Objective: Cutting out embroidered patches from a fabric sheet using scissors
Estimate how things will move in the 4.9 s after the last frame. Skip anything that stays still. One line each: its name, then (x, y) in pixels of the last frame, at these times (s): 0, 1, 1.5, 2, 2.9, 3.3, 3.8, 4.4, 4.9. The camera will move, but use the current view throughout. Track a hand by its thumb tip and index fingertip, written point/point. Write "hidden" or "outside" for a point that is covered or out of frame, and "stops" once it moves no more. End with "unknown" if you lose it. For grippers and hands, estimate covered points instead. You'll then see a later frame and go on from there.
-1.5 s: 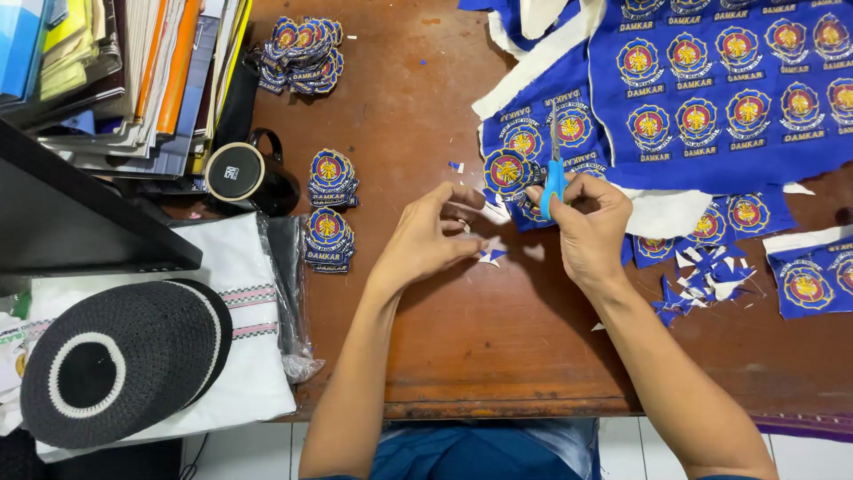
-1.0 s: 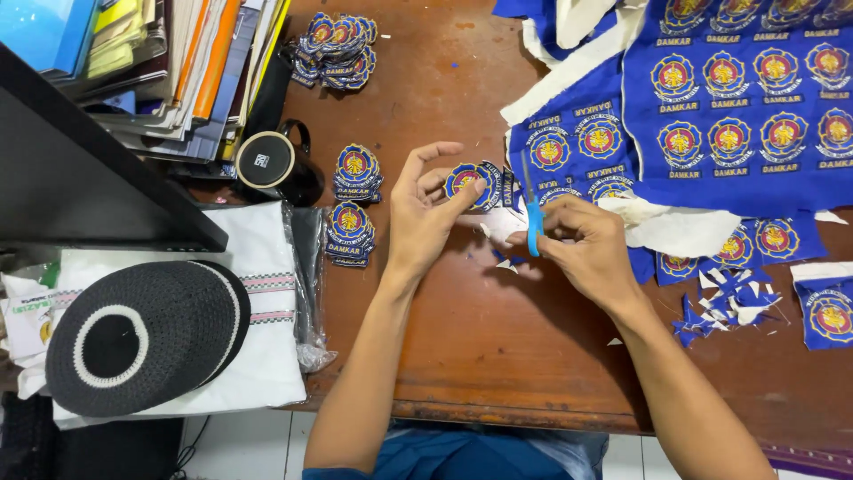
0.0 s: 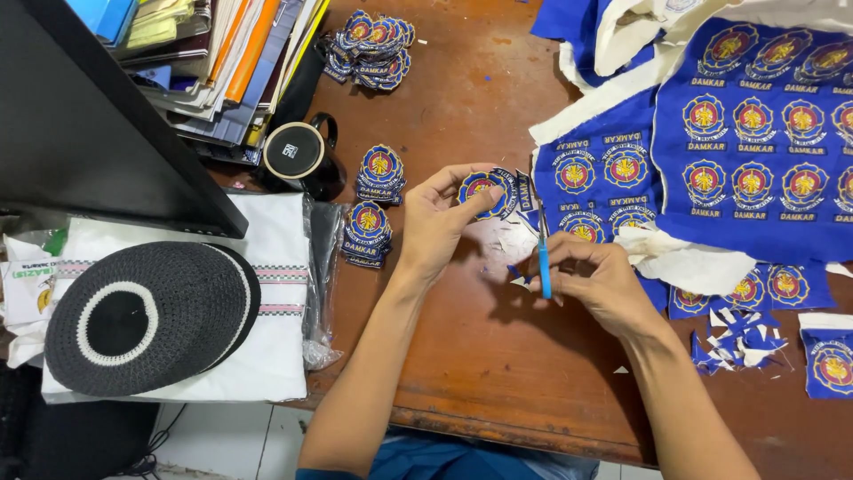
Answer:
left hand: (502, 190)/(489, 165) (512, 201)/(501, 173) (507, 200)/(499, 170) (510, 205)/(507, 174) (508, 202)/(501, 167) (506, 203)/(501, 169) (509, 193)/(497, 164) (500, 199)/(491, 164) (497, 195)/(489, 161)
right hand: (528, 288)/(534, 276) (553, 278)/(531, 295) (558, 272)/(537, 295) (558, 270)/(538, 299) (559, 271)/(541, 299) (563, 269)/(539, 302) (542, 274)/(527, 290) (534, 274)/(535, 290) (527, 285)/(533, 292)

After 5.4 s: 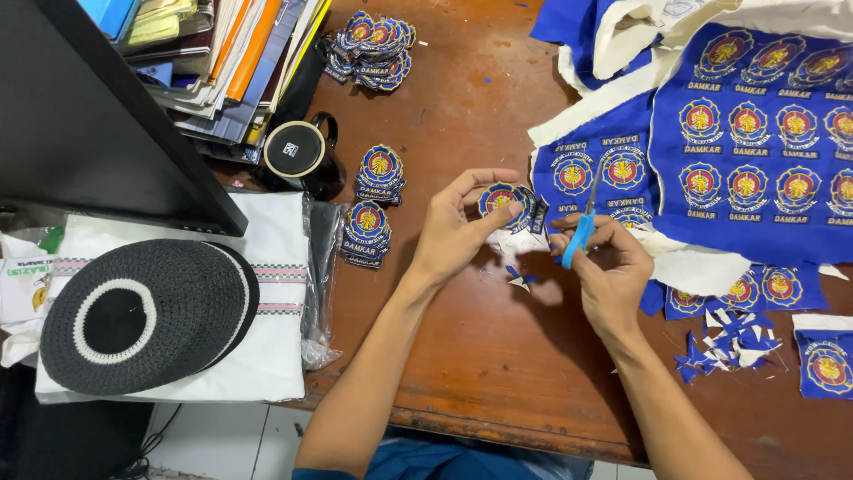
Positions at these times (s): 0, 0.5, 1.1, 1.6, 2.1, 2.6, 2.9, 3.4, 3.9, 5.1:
blue-handled scissors: (585, 223) (597, 210) (592, 214) (593, 214) (552, 248) (542, 246) (542, 244) (540, 244) (542, 244) (611, 204)
embroidered DAMKAR patch: (508, 207) (550, 215) (546, 219) (542, 225) (508, 200) (503, 197) (504, 198) (502, 198) (502, 200) (554, 210)
left hand: (525, 208)/(516, 174) (555, 225)/(559, 213) (553, 227)/(556, 225) (549, 234)/(546, 226) (508, 200)/(506, 194) (511, 197)/(507, 190) (512, 198)/(508, 191) (507, 198)/(507, 192) (504, 201)/(506, 193) (523, 254)/(520, 240)
right hand: (555, 237)/(579, 256) (571, 234)/(595, 251) (570, 238)/(591, 249) (563, 234)/(588, 250) (549, 276)/(555, 297) (540, 274)/(548, 295) (537, 271)/(545, 292) (535, 271)/(557, 291) (539, 273)/(555, 293) (589, 227)/(608, 245)

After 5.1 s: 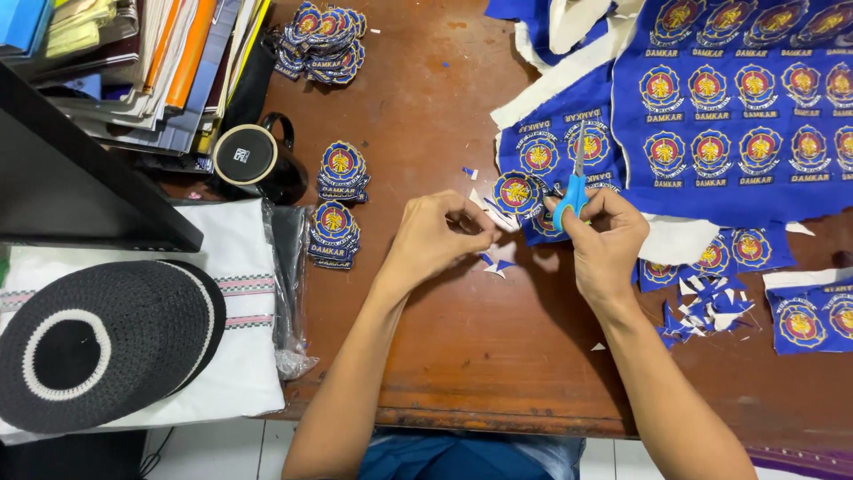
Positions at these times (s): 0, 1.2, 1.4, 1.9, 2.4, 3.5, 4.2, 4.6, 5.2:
blue-handled scissors: (576, 183) (505, 233) stops
embroidered DAMKAR patch: (520, 195) (460, 193) (458, 193) (461, 193) (460, 198) stops
left hand: (491, 243)/(486, 228) (476, 193)/(460, 168) (474, 187)/(462, 157) (471, 193)/(458, 161) (462, 182)/(456, 156) (460, 184)/(446, 177) (461, 185)/(437, 193) (457, 184)/(424, 191) (458, 185)/(425, 198)
right hand: (556, 208)/(576, 225) (492, 278)/(504, 267) (490, 267)/(505, 267) (504, 270)/(517, 269) (512, 260)/(515, 283) (514, 254)/(506, 286) (514, 248)/(510, 281) (517, 248)/(504, 283) (510, 252)/(504, 283)

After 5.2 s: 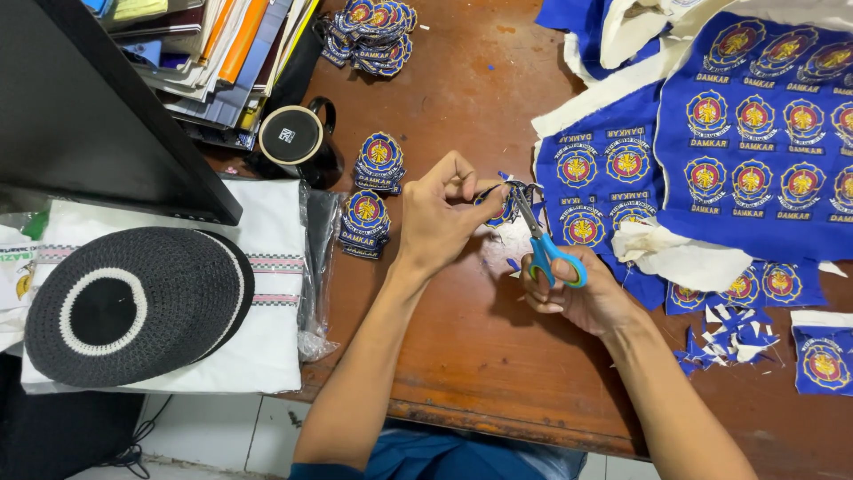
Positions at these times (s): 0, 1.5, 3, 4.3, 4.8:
left hand: (506, 188)/(471, 197) (509, 184)/(466, 188) (507, 188)/(466, 200) (499, 190)/(448, 187) (503, 189)/(452, 186)
right hand: (549, 260)/(536, 290) (543, 269)/(526, 282) (534, 262)/(537, 283) (532, 271)/(531, 285) (535, 272)/(535, 288)

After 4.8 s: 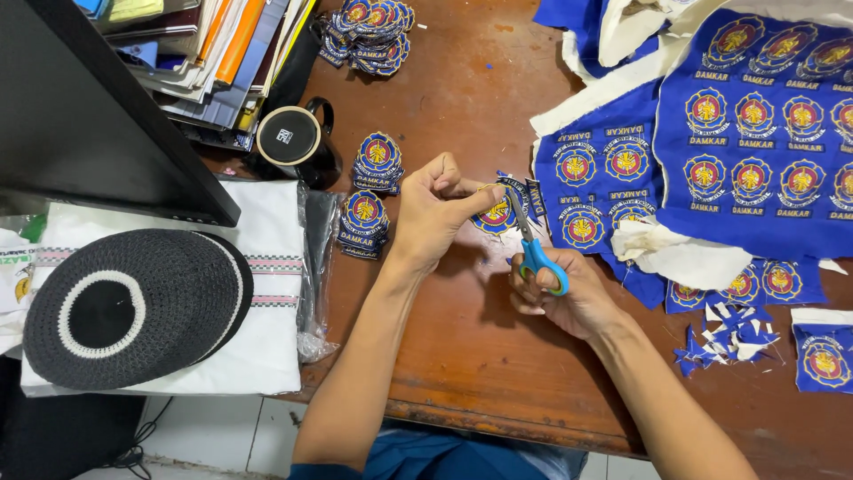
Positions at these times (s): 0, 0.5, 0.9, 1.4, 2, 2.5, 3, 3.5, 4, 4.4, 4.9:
blue-handled scissors: (530, 243) (572, 233) (592, 209) (594, 212) (593, 211) (562, 237) (542, 238) (544, 237) (542, 240) (594, 204) (624, 194)
embroidered DAMKAR patch: (500, 208) (507, 205) (545, 227) (553, 224) (548, 223) (523, 200) (515, 194) (514, 195) (514, 190) (546, 225) (565, 208)
left hand: (501, 189)/(450, 187) (504, 189)/(456, 192) (558, 223)/(543, 221) (564, 222)/(567, 214) (554, 218)/(553, 213) (520, 194)/(520, 189) (511, 192)/(512, 184) (513, 189)/(513, 187) (508, 186)/(506, 179) (544, 219)/(543, 214) (518, 252)/(520, 215)
right hand: (534, 272)/(534, 288) (550, 265)/(568, 272) (557, 228)/(588, 244) (566, 230)/(595, 246) (565, 228)/(594, 247) (542, 273)/(563, 285) (536, 265)/(546, 286) (539, 263)/(549, 288) (535, 272)/(552, 289) (568, 225)/(592, 240) (594, 212)/(616, 233)

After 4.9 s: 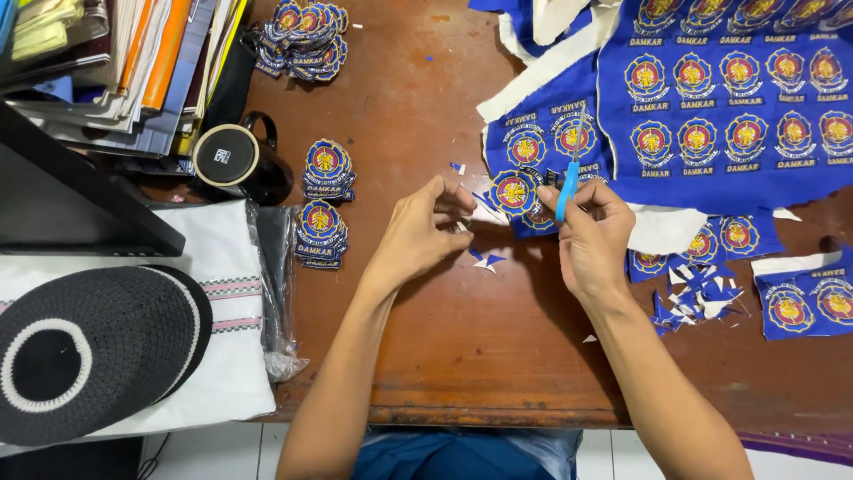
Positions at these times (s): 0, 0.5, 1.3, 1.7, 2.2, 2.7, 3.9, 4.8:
blue-handled scissors: (572, 171) (533, 195) (509, 220) (508, 220) (496, 230) stops
embroidered DAMKAR patch: (517, 192) (481, 212) (453, 181) (448, 182) stops
left hand: (473, 242)/(471, 204) (510, 214)/(493, 211) (466, 176)/(460, 174) (452, 180)/(448, 182) (451, 187)/(444, 195) (453, 187)/(448, 193) (457, 189)/(451, 196) (458, 187)/(452, 187)
right hand: (545, 192)/(569, 211) (508, 218)/(539, 230) (484, 259)/(508, 268) (506, 242)/(529, 240) (499, 264)/(504, 282) (514, 259)/(500, 289) (521, 248)/(502, 287) (511, 252)/(494, 277)

